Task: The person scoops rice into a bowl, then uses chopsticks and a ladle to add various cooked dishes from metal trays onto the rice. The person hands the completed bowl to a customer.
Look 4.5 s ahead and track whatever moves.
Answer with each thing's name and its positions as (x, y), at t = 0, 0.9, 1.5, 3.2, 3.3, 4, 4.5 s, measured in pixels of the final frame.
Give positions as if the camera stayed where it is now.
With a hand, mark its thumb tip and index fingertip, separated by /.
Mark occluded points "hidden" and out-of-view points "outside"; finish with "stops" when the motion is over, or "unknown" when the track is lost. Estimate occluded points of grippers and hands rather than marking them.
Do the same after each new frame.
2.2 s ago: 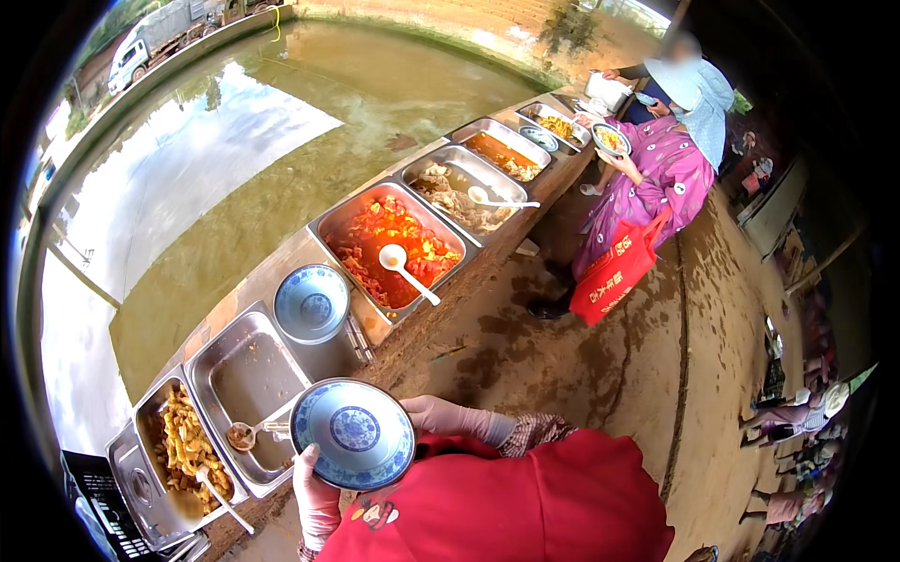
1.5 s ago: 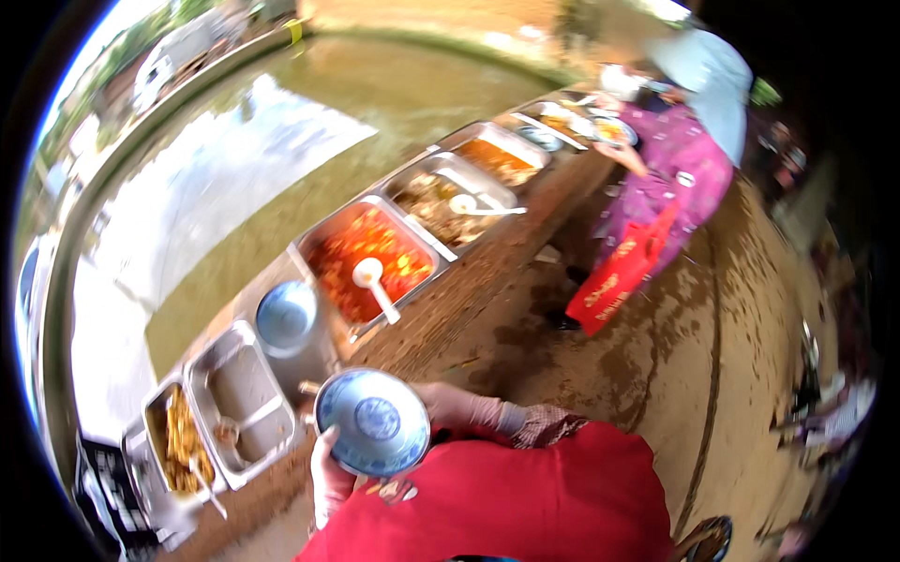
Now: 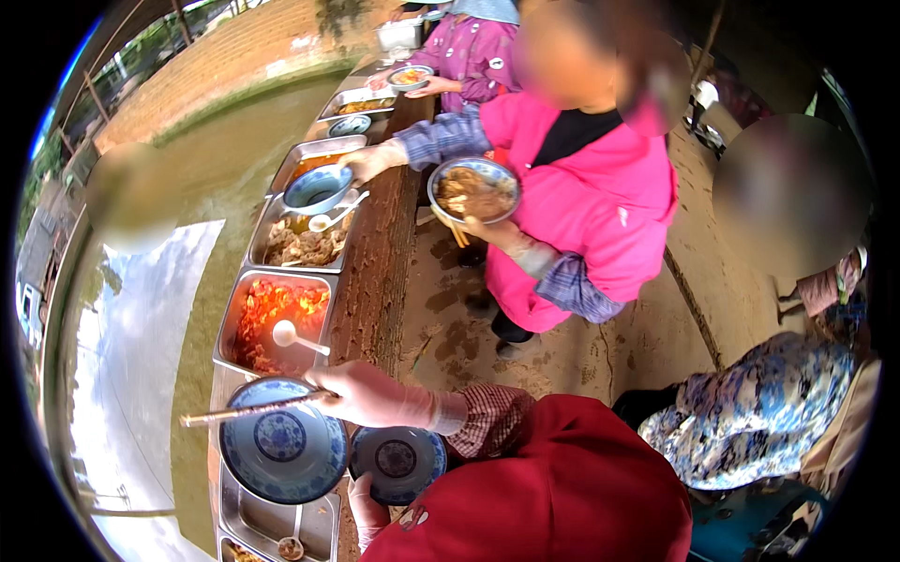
blue-and-white patterned bowl: (397, 461) (613, 377) (644, 235) (562, 69) (561, 68) (521, 44) (493, 55)
blue-and-white patterned bowl: (283, 440) (679, 263) (679, 184) (561, 57) (558, 55) (504, 39) (476, 38)
pair of wooden chopsticks: hidden hidden hidden (547, 69) (548, 69) (510, 45) (489, 57)
pair of wooden chopsticks in a wrapper: (260, 409) (716, 250) (702, 177) (565, 48) (560, 45) (501, 30) (474, 30)
left hand: (363, 477)/(367, 465) (597, 378)/(601, 380) (630, 228)/(633, 234) (559, 69)/(557, 71) (559, 68)/(556, 71) (518, 43)/(517, 47) (494, 54)/(490, 59)
right hand: (317, 400)/(321, 390) (693, 280)/(691, 274) (692, 195)/(689, 195) (571, 63)/(568, 64) (567, 61)/(565, 62) (511, 43)/(509, 44) (483, 41)/(480, 44)

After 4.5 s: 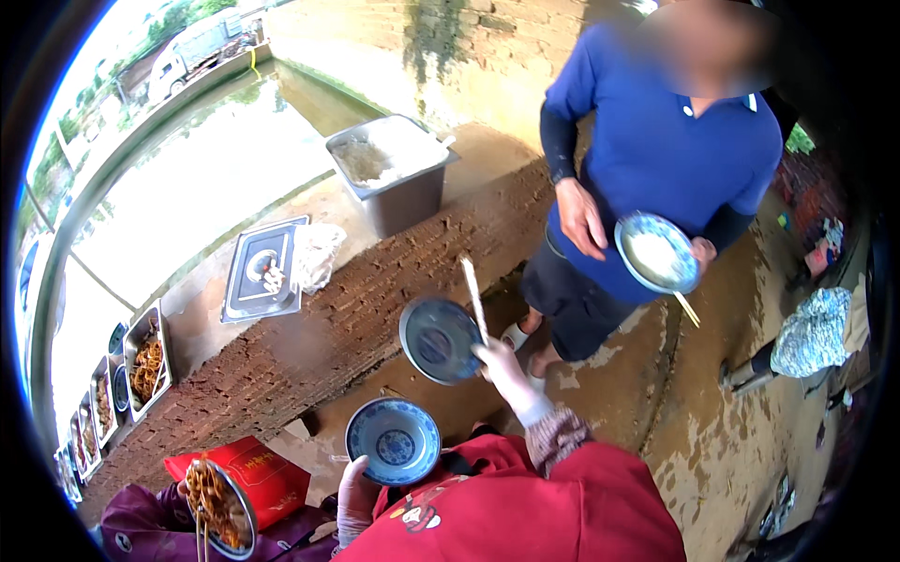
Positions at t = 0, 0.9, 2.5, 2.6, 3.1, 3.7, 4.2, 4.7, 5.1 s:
blue-and-white patterned bowl: (392, 441) (485, 289) (502, 220) (507, 216) (479, 245) (463, 237) (444, 229) (435, 233) (415, 232)
blue-and-white patterned bowl: (443, 340) (515, 219) (463, 152) stops
pair of wooden chopsticks: (340, 458) (433, 289) (497, 253) (504, 248) (477, 284) (450, 275) (426, 267) (409, 272) (373, 271)
pair of wooden chopsticks in a wrapper: (475, 301) (546, 198) (465, 143) stops
white plastic rice paddle: hidden (411, 144) (411, 144) (411, 144) (401, 134) (380, 164) (364, 147) (382, 164) (375, 164)
left hand: (362, 459)/(378, 444) (460, 287)/(469, 291) (508, 233)/(496, 236) (510, 226)/(498, 231) (485, 264)/(472, 266) (465, 258)/(454, 258) (440, 247)/(434, 246) (427, 250)/(421, 253) (387, 262)/(388, 259)
right hand: (476, 346)/(468, 345) (536, 232)/(535, 238) (478, 144)/(468, 133) (478, 130)/(471, 127) (413, 122)/(406, 118) (391, 139)/(390, 135) (380, 131)/(377, 129) (386, 151)/(386, 154) (390, 143)/(386, 149)

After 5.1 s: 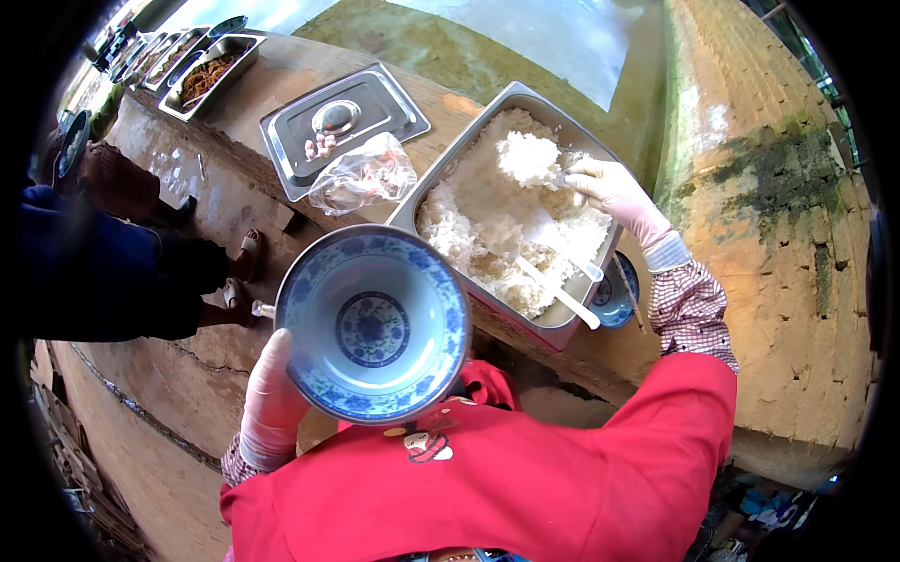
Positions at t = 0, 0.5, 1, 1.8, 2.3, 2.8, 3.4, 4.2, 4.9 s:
blue-and-white patterned bowl: (373, 325) (470, 265) (445, 276) (407, 256) (412, 248) (416, 236) stops
pair of wooden chopsticks: (264, 309) (361, 222) (348, 219) (330, 188) (336, 176) (337, 161) (343, 159) (349, 155) (339, 164)
white plastic rice paddle: (546, 167) (562, 208) (586, 140) (554, 179) (552, 190) (514, 205) (556, 190) (581, 190) (553, 179)
left hand: (273, 328)/(319, 304) (404, 218)/(449, 233) (367, 245)/(403, 245) (342, 212)/(374, 226) (350, 198)/(382, 218) (357, 179)/(394, 201) stops
right hand: (572, 180)/(563, 177) (602, 238)/(596, 217) (630, 166)/(629, 150) (566, 175)/(560, 179) (566, 185)/(557, 190) (546, 239)/(554, 207) (609, 244)/(609, 214) (576, 182)/(579, 182) (587, 203)/(572, 194)

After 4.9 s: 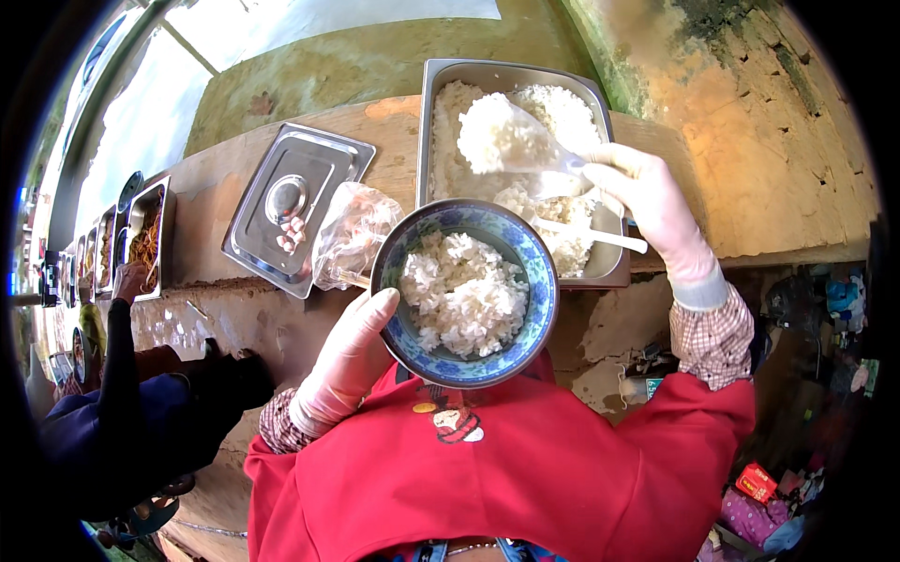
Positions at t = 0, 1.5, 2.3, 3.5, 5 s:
blue-and-white patterned bowl: (464, 294) (465, 289) (463, 292) (468, 283) (435, 377)
pair of wooden chopsticks: (354, 278) (353, 274) (356, 277) hidden (355, 428)
white plastic rice paddle: (541, 150) (568, 121) (519, 137) (546, 222) (598, 164)
left hand: (386, 290)/(423, 270) (390, 287)/(423, 264) (396, 296)/(425, 271) (393, 283)/(430, 254) (379, 432)/(397, 379)
right hand: (594, 170)/(574, 165) (614, 140)/(609, 124) (532, 133)/(528, 139) (613, 269)/(602, 244) (742, 216)/(729, 195)

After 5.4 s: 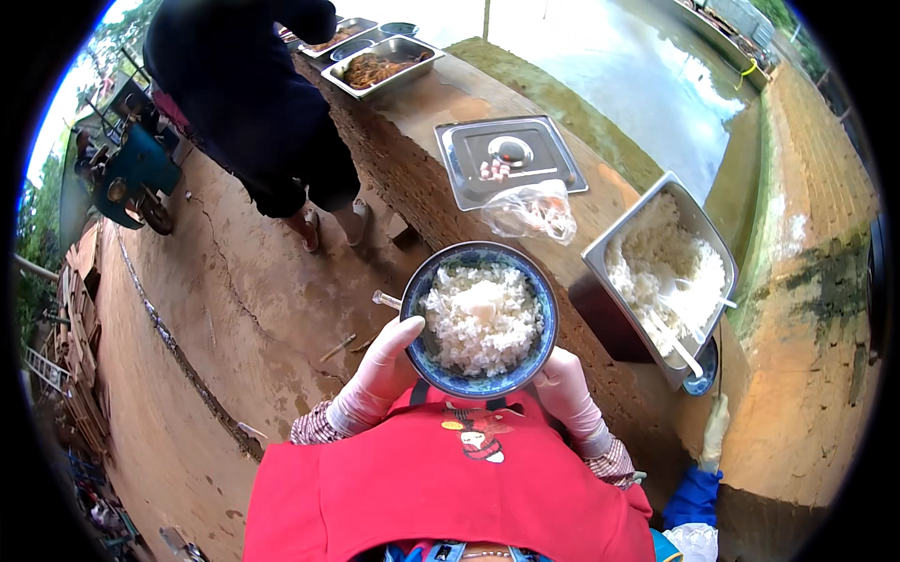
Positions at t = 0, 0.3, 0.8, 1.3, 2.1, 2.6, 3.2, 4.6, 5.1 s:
blue-and-white patterned bowl: (478, 320) (413, 343) (247, 310) (196, 300) (300, 225) (401, 186) (466, 181) (470, 179) (458, 177)
pair of wooden chopsticks: (390, 301) (333, 323) (226, 272) (252, 306) (363, 256) (483, 231) (552, 178) (565, 259) (518, 252)
left hand: (417, 319)/(453, 305) (373, 346)/(407, 330) (222, 324)/(254, 309) (168, 326)/(188, 310) (258, 226)/(291, 227) (363, 172)/(391, 191) (450, 177)/(466, 190) (449, 171)/(462, 185) (435, 170)/(451, 184)
right hand: (523, 364)/(520, 352) (452, 345)/(446, 335) (307, 316)/(305, 315) (319, 278)/(317, 289) (333, 246)/(334, 234) (464, 210)/(459, 206) (554, 178)/(558, 171) (577, 265)/(577, 263) (546, 271)/(537, 258)

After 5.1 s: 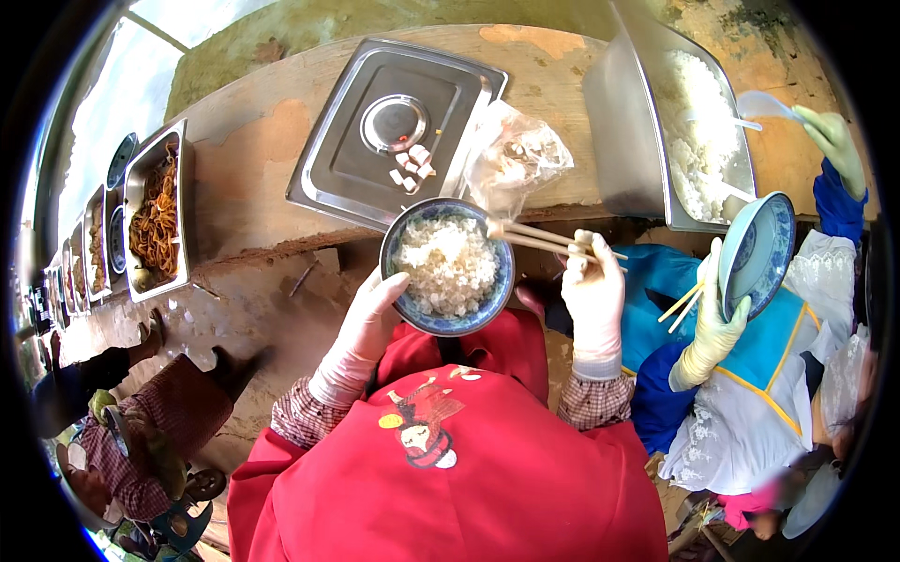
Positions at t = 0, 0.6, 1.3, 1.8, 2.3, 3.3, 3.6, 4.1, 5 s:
blue-and-white patterned bowl: (447, 267) (379, 324) (247, 173) (242, 211) stops
pair of wooden chopsticks: (557, 243) (543, 355) (575, 187) (570, 157) (622, 183) (350, 234) (340, 246) (349, 289) (379, 279)
clear plastic bag of food: (515, 157) (515, 157) (518, 164) (511, 164) (514, 191) (383, 289) (373, 290) (367, 310) (369, 309)
left hand: (400, 276)/(417, 254) (337, 339)/(360, 308) (224, 201)/(233, 197) (453, 232)/(410, 190) (423, 189)/(432, 182) (313, 362)/(317, 348) (311, 358)/(319, 344) (289, 384)/(298, 375) (336, 352)/(336, 340)
right hand: (601, 239)/(582, 234) (601, 244)/(576, 270) (568, 190)/(574, 165) (555, 157)/(565, 157) (591, 138)/(592, 141) (334, 270)/(333, 274) (319, 275)/(317, 274) (336, 318)/(328, 294) (339, 285)/(345, 291)

